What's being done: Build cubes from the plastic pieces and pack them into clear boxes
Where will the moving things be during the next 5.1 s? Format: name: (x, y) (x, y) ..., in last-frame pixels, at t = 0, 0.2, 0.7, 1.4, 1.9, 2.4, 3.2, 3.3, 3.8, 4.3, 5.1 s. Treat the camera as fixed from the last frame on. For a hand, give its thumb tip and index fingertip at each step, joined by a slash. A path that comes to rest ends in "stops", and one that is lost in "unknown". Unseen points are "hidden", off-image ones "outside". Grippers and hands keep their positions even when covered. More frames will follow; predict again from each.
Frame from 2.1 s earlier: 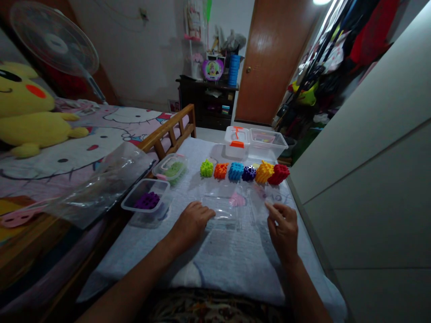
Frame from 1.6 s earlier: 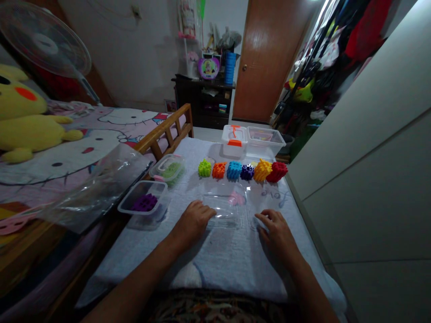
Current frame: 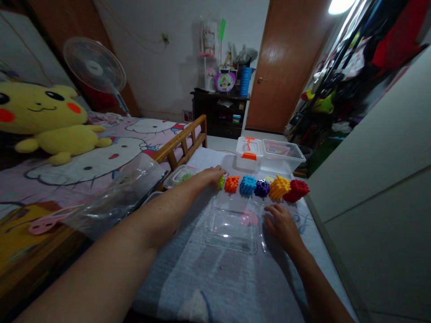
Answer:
lime green plastic cube: (221, 182) (221, 181) (222, 180) (222, 177) (245, 221) (240, 225) (242, 223) (244, 221) (242, 219) (244, 218) (247, 219)
right hand: (267, 215)/(263, 211) (265, 217)/(260, 216) (265, 217)/(261, 216) (264, 218)/(260, 216) (264, 217)/(260, 216) (263, 217)/(260, 216) (264, 218)/(260, 217) (264, 218)/(260, 217) (265, 217)/(260, 215) (259, 219)/(254, 218) (259, 222)/(253, 221)

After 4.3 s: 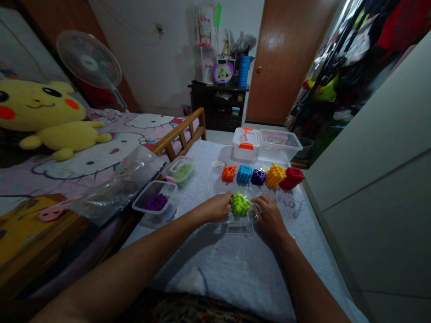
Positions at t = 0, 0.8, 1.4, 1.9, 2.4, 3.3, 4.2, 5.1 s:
orange plastic cube: (229, 173) (229, 173) (230, 173) (230, 174) (230, 174) (230, 174) (229, 173) (227, 208)
left hand: (230, 207)/(237, 202) (230, 209)/(236, 204) (225, 178)/(232, 160) (224, 184)/(233, 163) unknown

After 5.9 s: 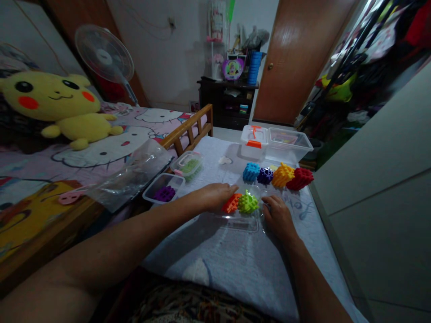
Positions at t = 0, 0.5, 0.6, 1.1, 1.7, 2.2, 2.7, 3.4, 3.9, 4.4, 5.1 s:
clear plastic box: (237, 214) (237, 214) (237, 214) (237, 214) (237, 214) (237, 214) (237, 214) (237, 214) (232, 210) (233, 212) (228, 213)
clear plastic lid: (277, 214) (277, 214) (277, 214) (277, 214) (279, 200) (235, 193) (233, 197) (233, 200) (233, 200) (233, 201) (228, 201)
left hand: (229, 211)/(237, 191) (212, 198)/(215, 185) (213, 201)/(212, 187) (214, 199)/(212, 187) (214, 197)/(211, 186) (207, 189)/(211, 188) (213, 192)/(214, 187) (213, 192)/(214, 187) (215, 196)/(212, 192) (215, 196)/(211, 197) (210, 202)/(203, 206)
right hand: (264, 204)/(259, 201) (290, 204)/(291, 203) (288, 206)/(292, 209) (293, 211)/(289, 210) (295, 201)/(293, 198) (237, 202)/(232, 203) (224, 217)/(221, 218) (262, 199)/(263, 196) (258, 201)/(258, 199) (258, 201)/(258, 199) (256, 195)/(256, 193)

